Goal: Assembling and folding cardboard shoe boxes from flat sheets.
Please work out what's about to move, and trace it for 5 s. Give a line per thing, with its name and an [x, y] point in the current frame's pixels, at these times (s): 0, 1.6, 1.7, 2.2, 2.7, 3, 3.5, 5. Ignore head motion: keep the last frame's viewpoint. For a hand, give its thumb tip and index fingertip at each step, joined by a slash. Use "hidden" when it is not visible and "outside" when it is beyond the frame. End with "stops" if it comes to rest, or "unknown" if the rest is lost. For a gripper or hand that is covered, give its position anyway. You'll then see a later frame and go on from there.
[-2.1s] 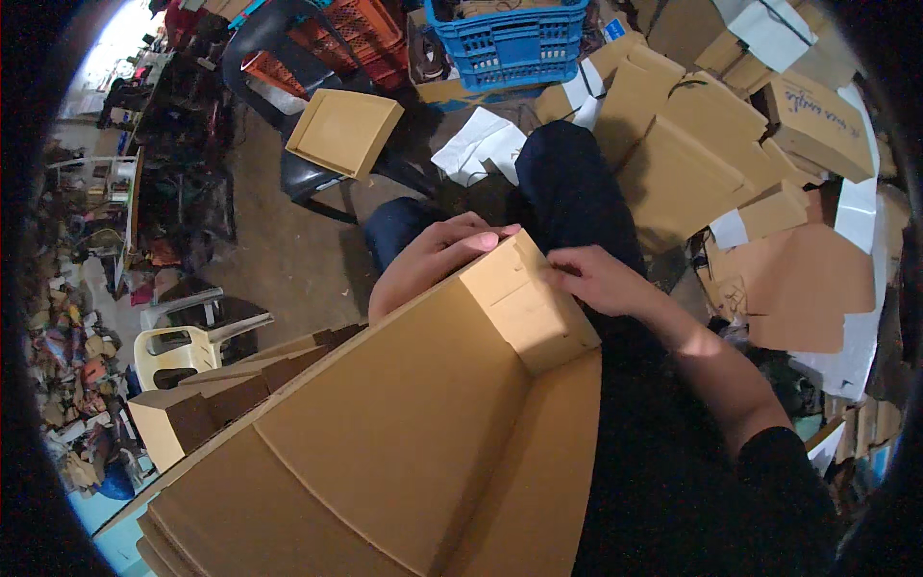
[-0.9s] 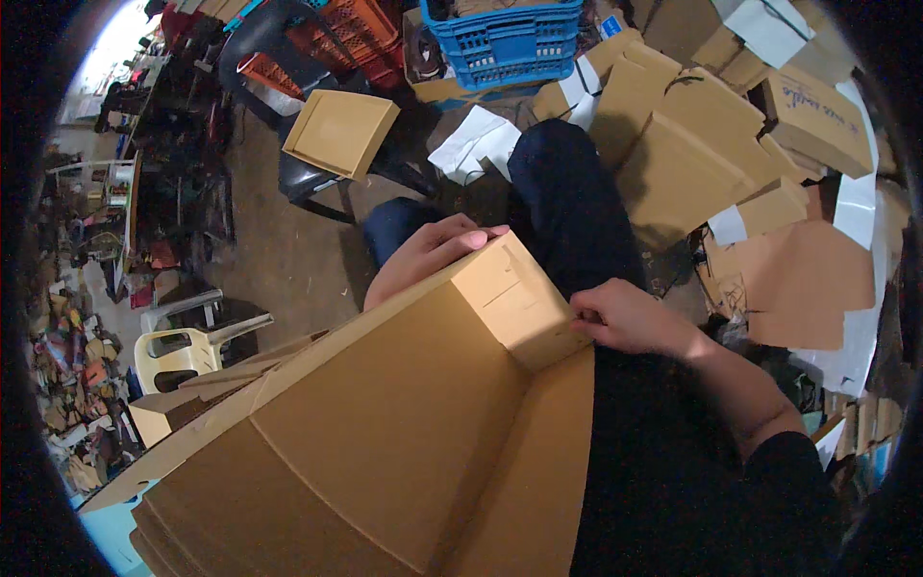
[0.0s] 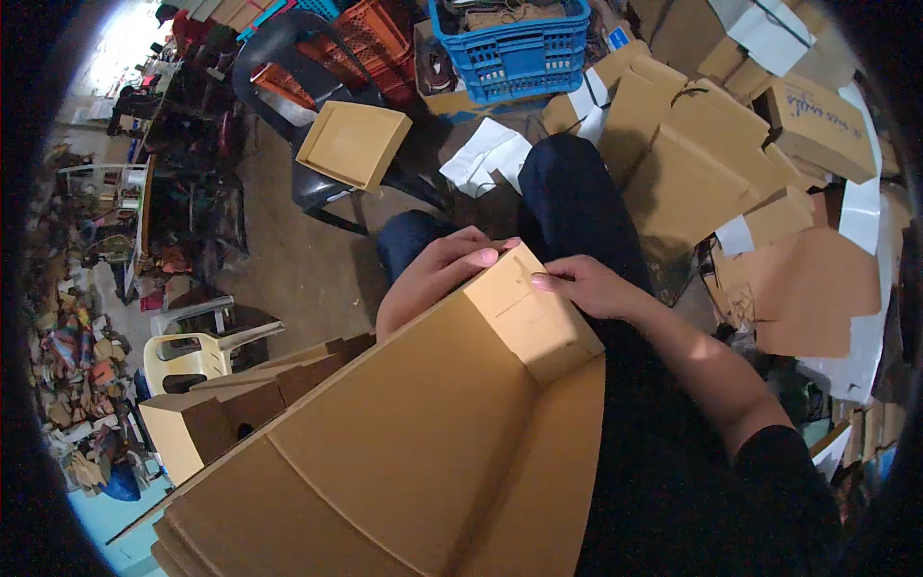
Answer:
brown cardboard shoe box: [421, 433] [539, 231] [565, 224] [531, 202] [568, 184] [484, 185] [477, 200] [450, 196]
left hand: [495, 249]/[508, 264] [372, 263]/[436, 235] [390, 256]/[463, 259] [463, 275]/[450, 243] [492, 260]/[481, 215] [423, 298]/[441, 246] [455, 338]/[454, 316] [465, 255]/[438, 257]
right hand: [534, 285]/[536, 289] [671, 202]/[644, 193] [663, 199]/[630, 189] [611, 163]/[580, 151] [650, 159]/[626, 166] [564, 141]/[541, 123] [548, 154]/[532, 155] [634, 208]/[579, 174]

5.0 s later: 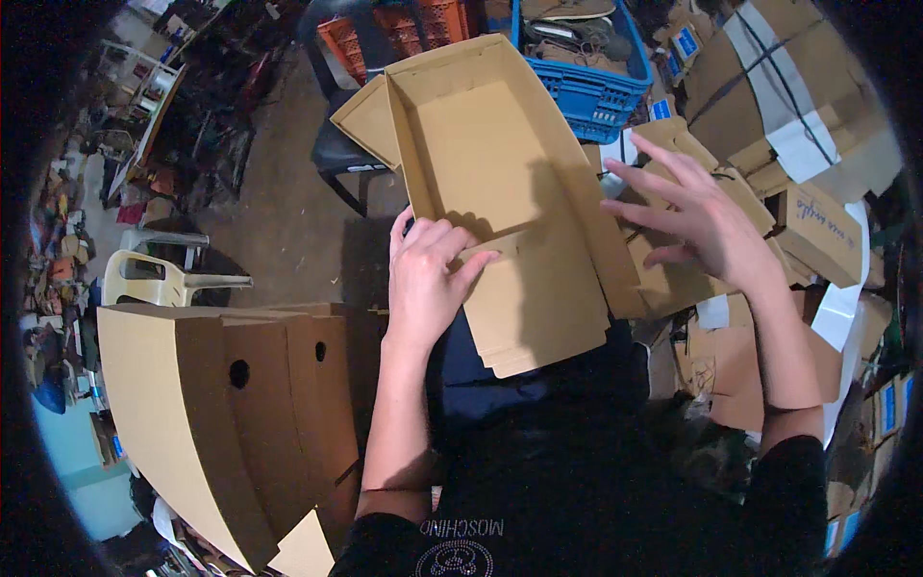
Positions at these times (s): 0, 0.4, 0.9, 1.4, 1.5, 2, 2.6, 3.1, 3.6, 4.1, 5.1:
left hand: [494, 255]/[468, 249] [493, 253]/[461, 253] [522, 287]/[488, 234] [548, 324]/[519, 264] [539, 322]/[505, 268] [491, 278]/[488, 252] [458, 214]/[446, 208] [442, 218]/[427, 211] [481, 228]/[469, 221] [460, 219]/[462, 211] [451, 224]/[442, 193]
right hand: [661, 255]/[628, 211] [633, 261]/[608, 210] [633, 272]/[600, 220] [598, 244]/[604, 221] [595, 235]/[605, 218] [559, 231]/[556, 215] [559, 247]/[557, 230] [556, 264]/[551, 253] [551, 258]/[546, 245] [558, 231]/[557, 216] [570, 198]/[557, 171]

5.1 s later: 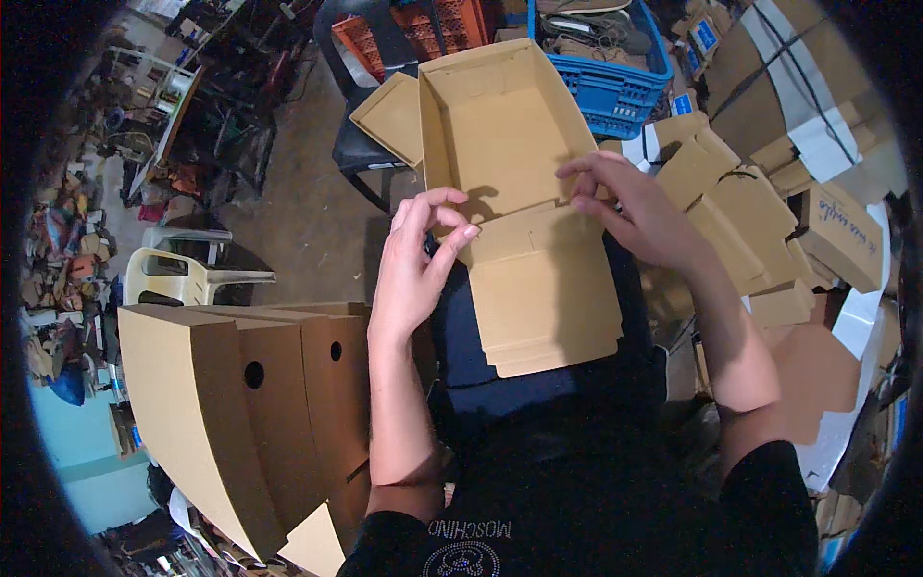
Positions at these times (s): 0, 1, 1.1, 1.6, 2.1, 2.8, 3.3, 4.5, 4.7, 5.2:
left hand: [466, 226]/[456, 195] [466, 243]/[459, 226] [466, 243]/[461, 233] [464, 245]/[454, 243] [458, 233]/[453, 227] [469, 258]/[454, 211] [461, 271]/[451, 271] [522, 215]/[538, 199] [520, 217]/[537, 201] [533, 221]/[548, 205]
right hand: [584, 200]/[571, 172] [603, 214]/[589, 188] [601, 215]/[584, 196] [596, 223]/[589, 213] [675, 191]/[674, 181] [577, 234]/[538, 201] [593, 209]/[548, 184] [581, 209]/[550, 179] [592, 197]/[579, 161] [582, 232]/[611, 202]

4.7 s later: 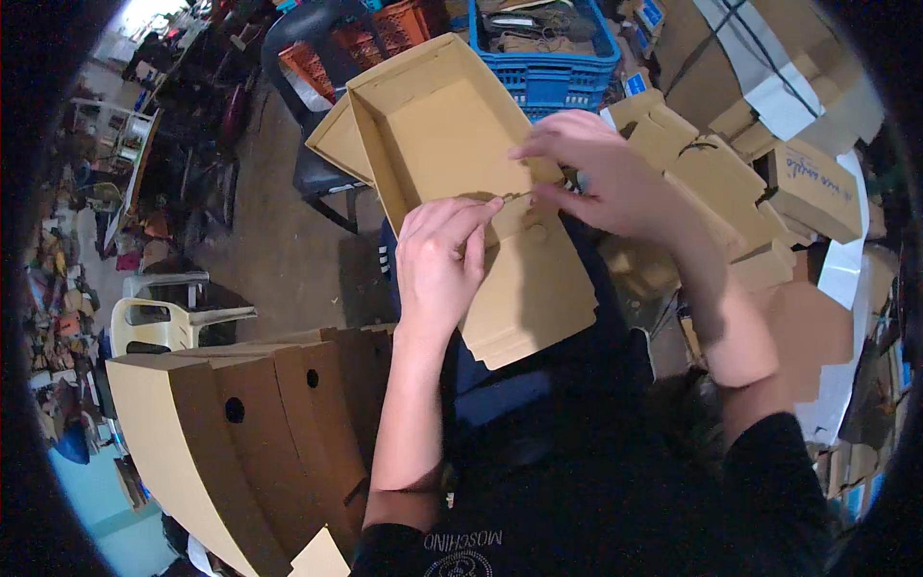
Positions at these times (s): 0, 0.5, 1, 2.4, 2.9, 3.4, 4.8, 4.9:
brown cardboard shoe box: [461, 176] [468, 174] [460, 177] [482, 198] [478, 200] [478, 191] [439, 162] [426, 183]
left hand: [474, 223]/[489, 205] [487, 226]/[499, 208] [485, 224]/[496, 205] [468, 185]/[475, 169] [468, 191]/[476, 176] [475, 201]/[482, 184] [551, 304]/[549, 297] [555, 304]/[554, 295]
right hand: [543, 193]/[524, 158] [543, 228]/[569, 194] [641, 247]/[643, 224] [560, 280]/[593, 202] [580, 279]/[586, 217] [593, 284]/[576, 246] [519, 310]/[522, 279] [515, 312]/[512, 286]

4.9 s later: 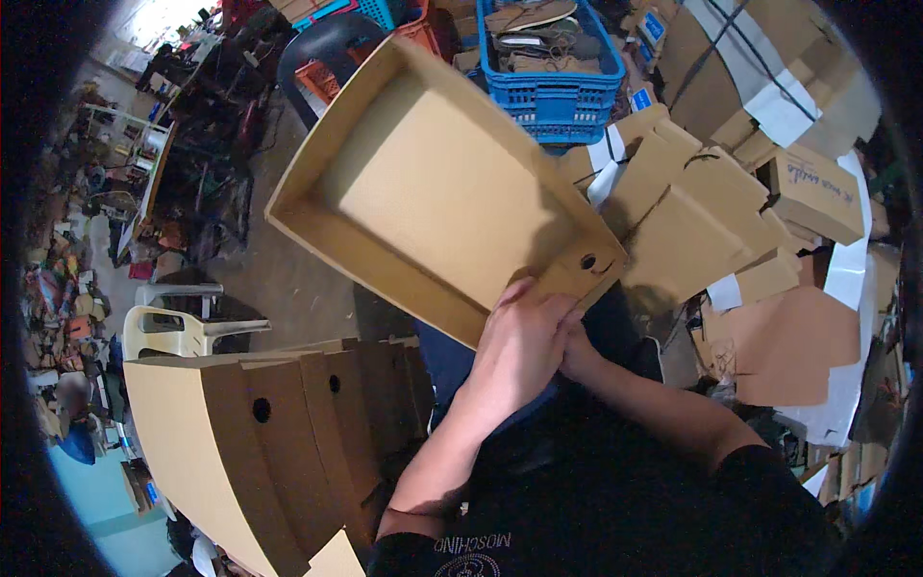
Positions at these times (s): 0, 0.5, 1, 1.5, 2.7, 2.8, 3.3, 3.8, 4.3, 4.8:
brown cardboard shoe box: [444, 199] [481, 164] [441, 359] [451, 432] [452, 445] [452, 442] [458, 438] [456, 433] [446, 432] [446, 440]
left hand: [569, 314]/[568, 306] [609, 386]/[609, 370] [420, 480]/[444, 460] [500, 282]/[520, 275] [504, 295]/[521, 289] [507, 293]/[524, 288] [519, 290]/[528, 300] [512, 287]/[531, 285] [518, 276]/[537, 277] [518, 280]/[530, 290]
right hand: [530, 325]/[527, 300] [610, 246]/[583, 242] [582, 310]/[555, 309] [569, 277]/[531, 295] [530, 310]/[523, 296] [533, 309]/[524, 295] [521, 309]/[512, 290] [564, 281]/[538, 291] [550, 314]/[539, 288] [560, 293]/[535, 294]

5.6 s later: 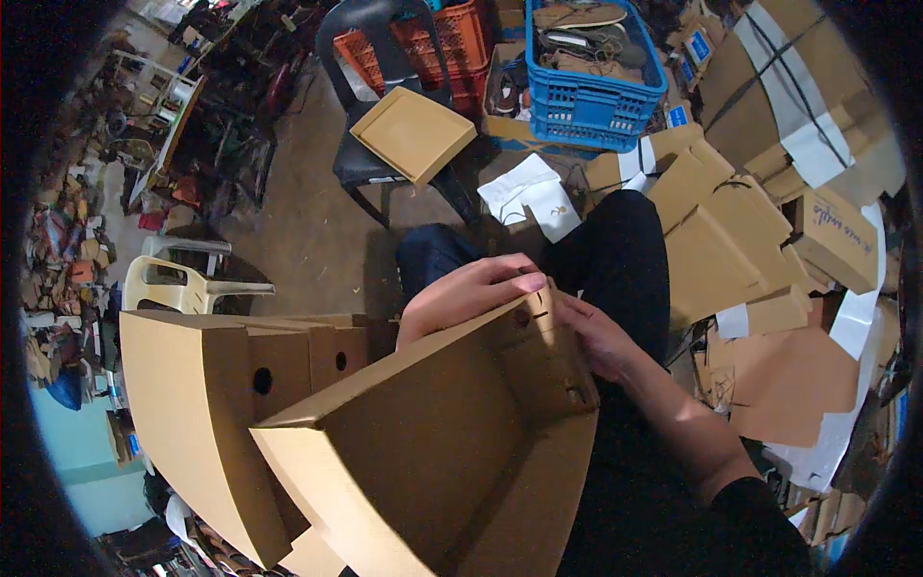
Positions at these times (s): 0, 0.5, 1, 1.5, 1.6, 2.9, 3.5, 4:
right hand: [558, 298]/[534, 294] [553, 299]/[536, 288] [550, 302]/[538, 288] [548, 302]/[537, 289] [547, 304]/[536, 290] [543, 312]/[544, 298] [539, 309]/[543, 295] [564, 352]/[566, 347]

